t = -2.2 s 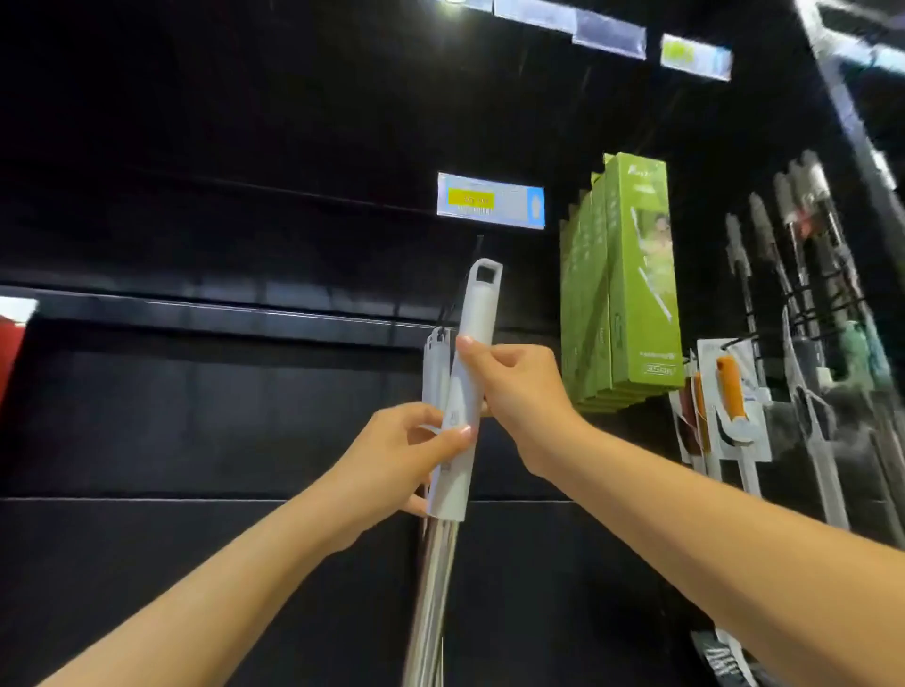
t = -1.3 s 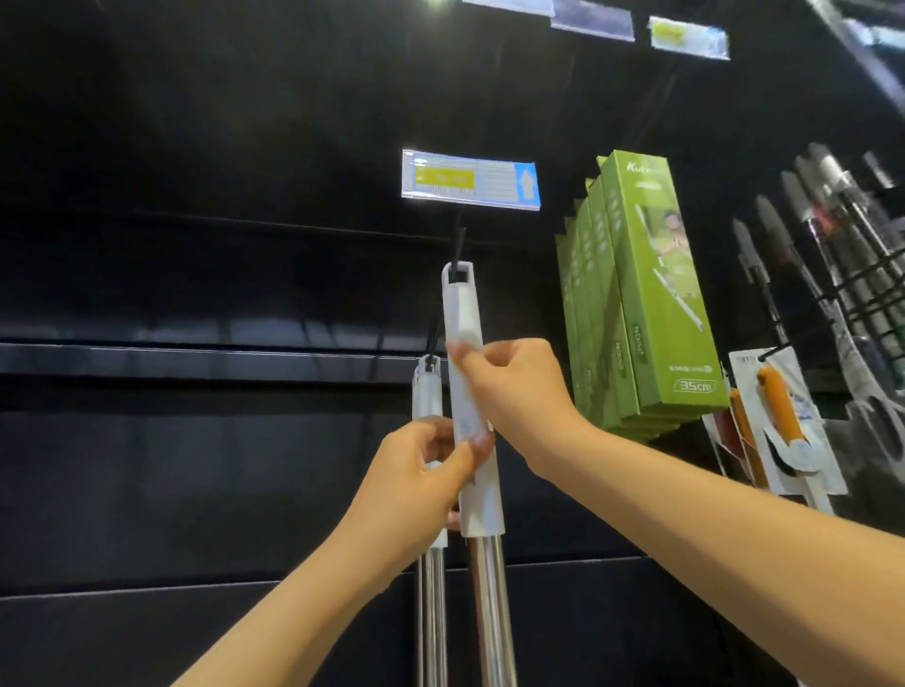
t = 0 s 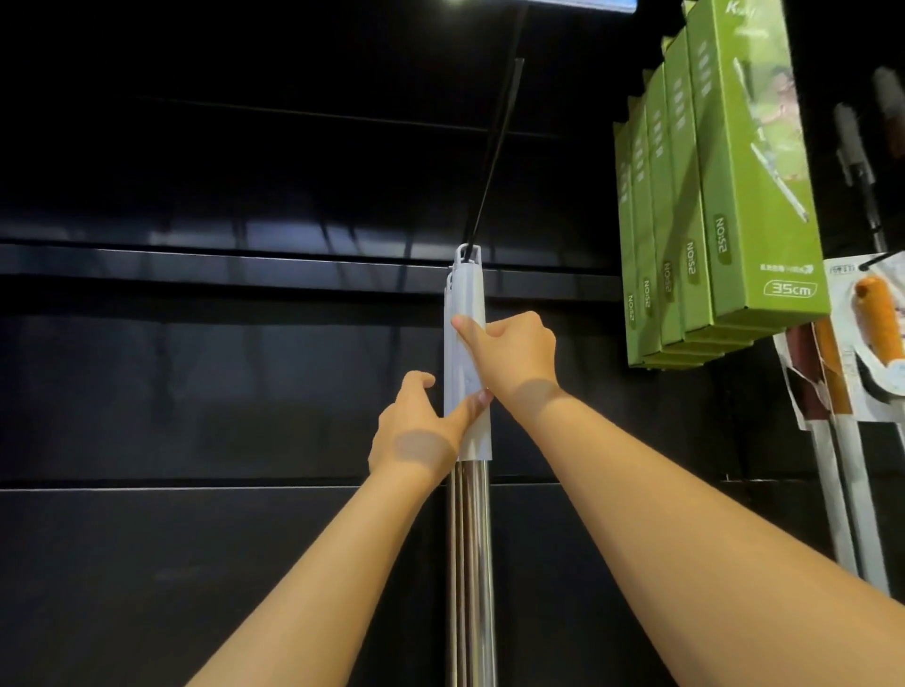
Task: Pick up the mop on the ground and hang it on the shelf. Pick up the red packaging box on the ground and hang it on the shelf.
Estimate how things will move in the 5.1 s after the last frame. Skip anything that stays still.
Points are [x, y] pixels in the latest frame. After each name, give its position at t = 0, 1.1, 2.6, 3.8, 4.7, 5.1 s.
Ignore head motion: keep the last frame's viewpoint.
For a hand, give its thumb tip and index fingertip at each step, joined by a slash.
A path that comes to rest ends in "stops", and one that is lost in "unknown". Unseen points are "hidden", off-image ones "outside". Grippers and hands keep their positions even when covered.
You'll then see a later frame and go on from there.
left hand: [487, 388]/[433, 374] [484, 516]/[380, 382] unknown
right hand: [459, 316]/[479, 358] [832, 516]/[856, 370] unknown

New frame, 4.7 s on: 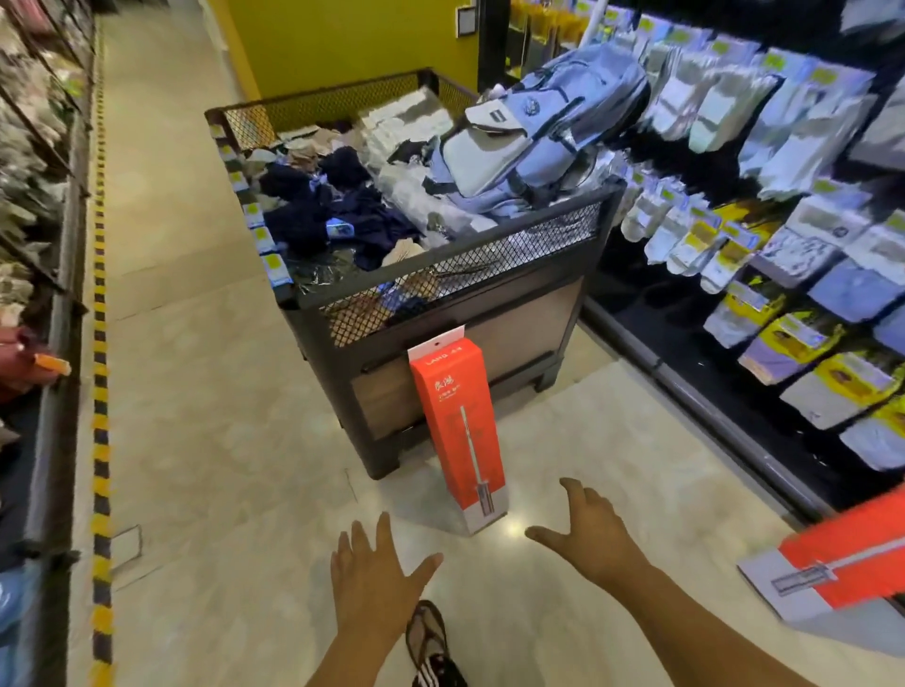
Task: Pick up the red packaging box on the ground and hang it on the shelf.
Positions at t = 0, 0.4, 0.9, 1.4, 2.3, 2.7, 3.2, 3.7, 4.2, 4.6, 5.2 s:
red LAHG mop box: [461, 432] [461, 432] [461, 432] [454, 406] [453, 446] outside outside outside hidden hidden hidden
left hand: [441, 542]/[379, 503] [420, 426]/[373, 415] [444, 359]/[400, 366] [454, 376]/[418, 363] [510, 439]/[429, 425] outside unknown
right hand: [523, 522]/[561, 472] [470, 395]/[503, 368] [459, 358]/[471, 339] [462, 364]/[459, 335] [502, 433]/[469, 351] outside/[397, 636] unknown

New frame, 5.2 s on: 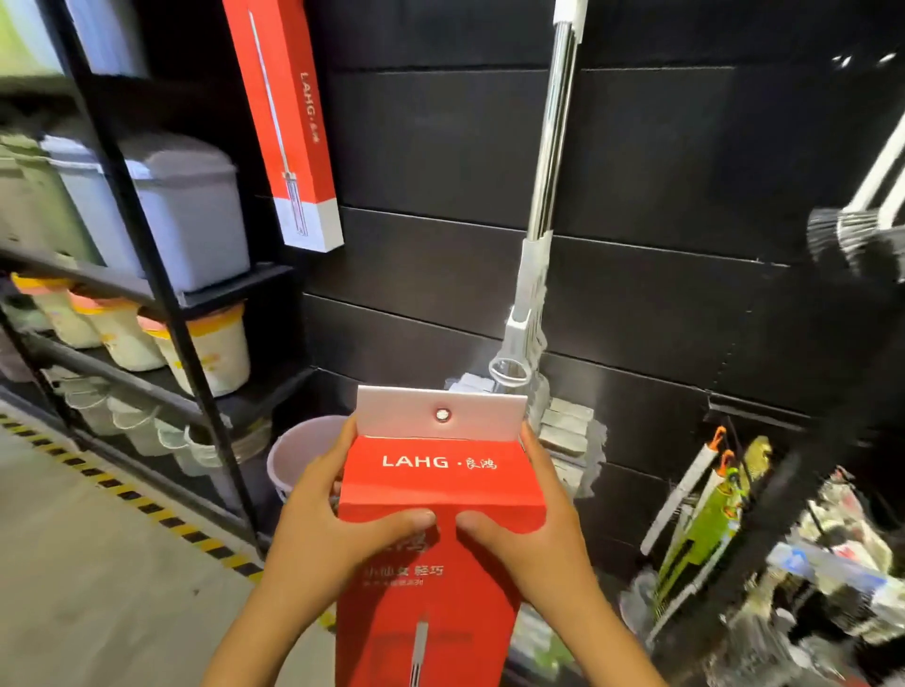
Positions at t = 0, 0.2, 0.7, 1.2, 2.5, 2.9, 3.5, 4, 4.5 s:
red LAHG mop box: [434, 552] [405, 393] [283, 219] [128, 76] outside outside outside [214, 12] [205, 20]
left hand: [429, 532]/[371, 401] [404, 359]/[348, 273] [272, 184]/[206, 122] [103, 50]/outside outside outside outside outside outside
right hand: [455, 523]/[507, 413] [415, 357]/[458, 289] [285, 184]/[322, 128] [128, 51]/[171, 3] outside outside outside outside outside

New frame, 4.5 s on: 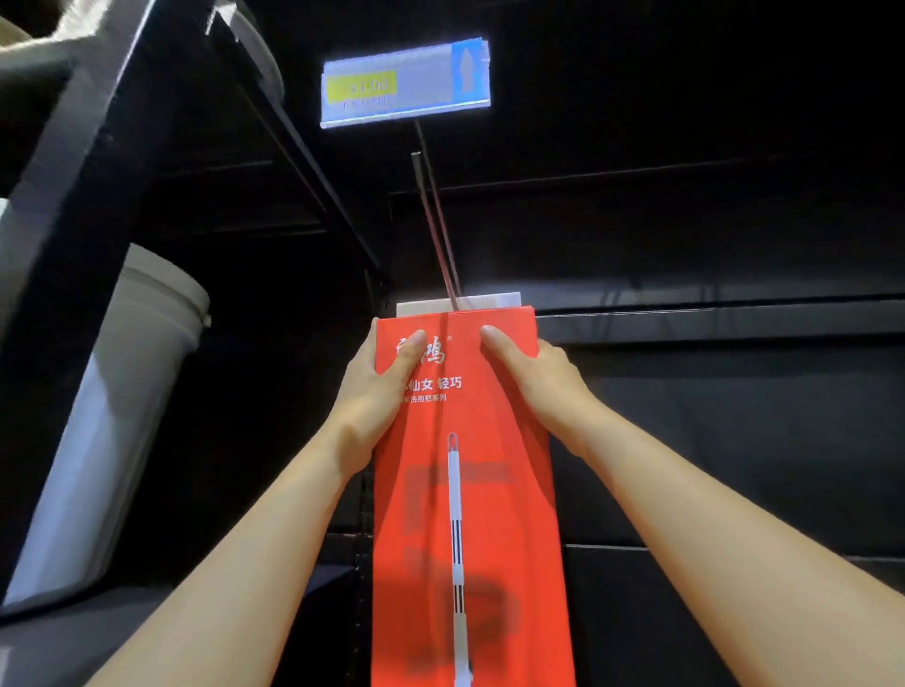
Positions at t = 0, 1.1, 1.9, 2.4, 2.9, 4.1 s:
red LAHG mop box: [464, 510] [570, 531] hidden hidden hidden hidden
left hand: [427, 330]/[422, 330] outside unknown

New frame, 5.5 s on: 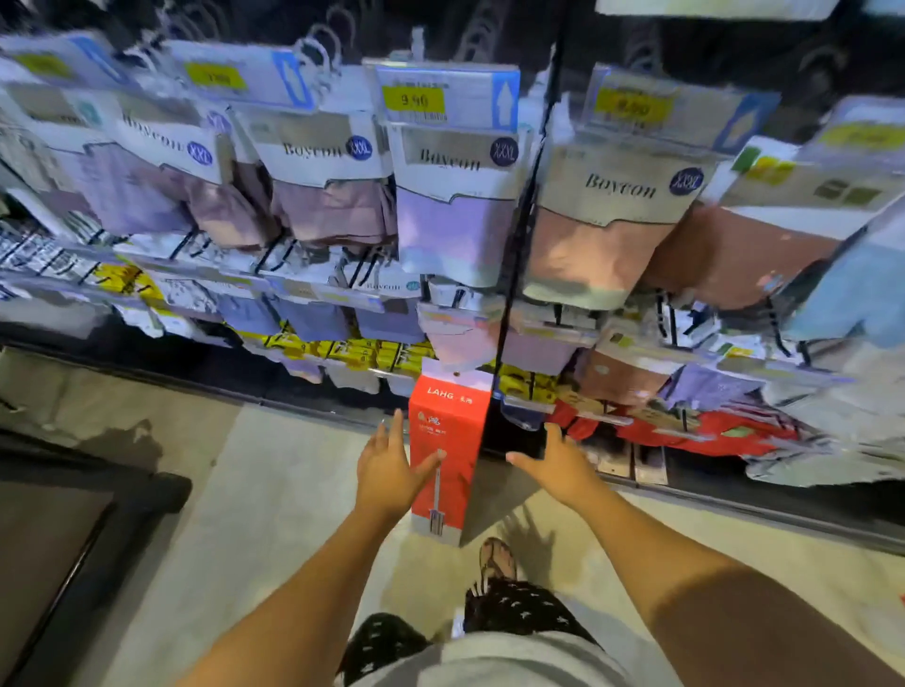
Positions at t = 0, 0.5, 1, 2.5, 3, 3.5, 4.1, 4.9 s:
red LAHG mop box: [444, 453] [444, 453] [452, 457] [437, 483] [455, 584] outside outside outside
left hand: [445, 450]/[393, 409] [421, 424]/[389, 377] [443, 415]/[411, 364] [323, 472]/[369, 361] [230, 674]/[390, 529] outside unknown
right hand: [506, 453]/[546, 427] [456, 440]/[504, 410] [447, 417]/[494, 383] [345, 476]/[467, 452] outside unknown

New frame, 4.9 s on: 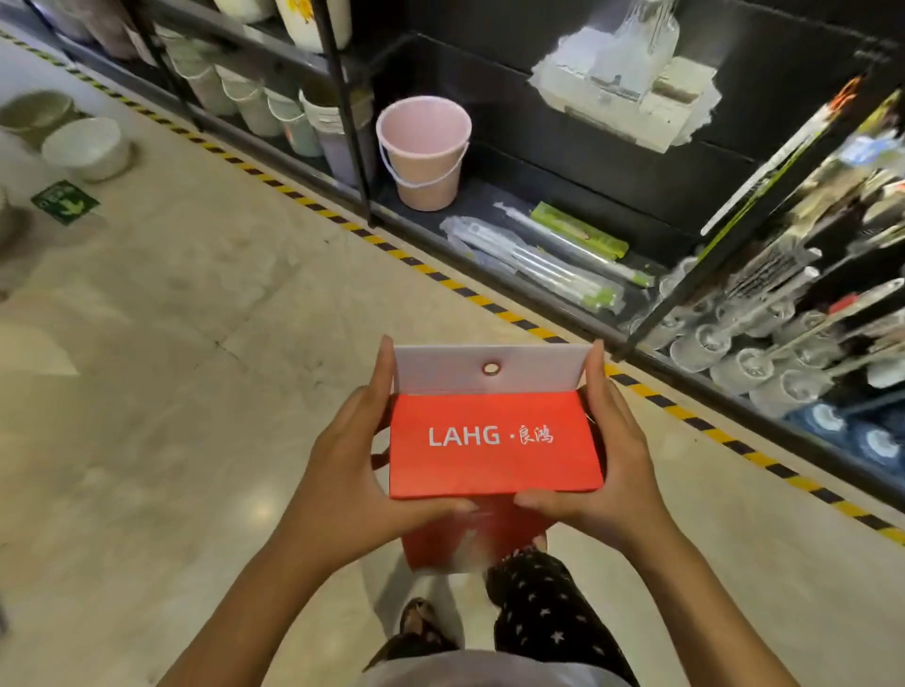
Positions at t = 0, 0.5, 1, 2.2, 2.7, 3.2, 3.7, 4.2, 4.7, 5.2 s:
red LAHG mop box: [489, 467] [583, 151] [510, 65] outside outside outside outside outside outside outside
left hand: [475, 505]/[380, 326] [576, 167]/[501, 60] [503, 79]/[441, 10] outside outside outside outside outside outside outside
right hand: [519, 495]/[596, 328] [600, 166]/[651, 73] [521, 85]/[556, 16] outside outside outside outside outside outside outside

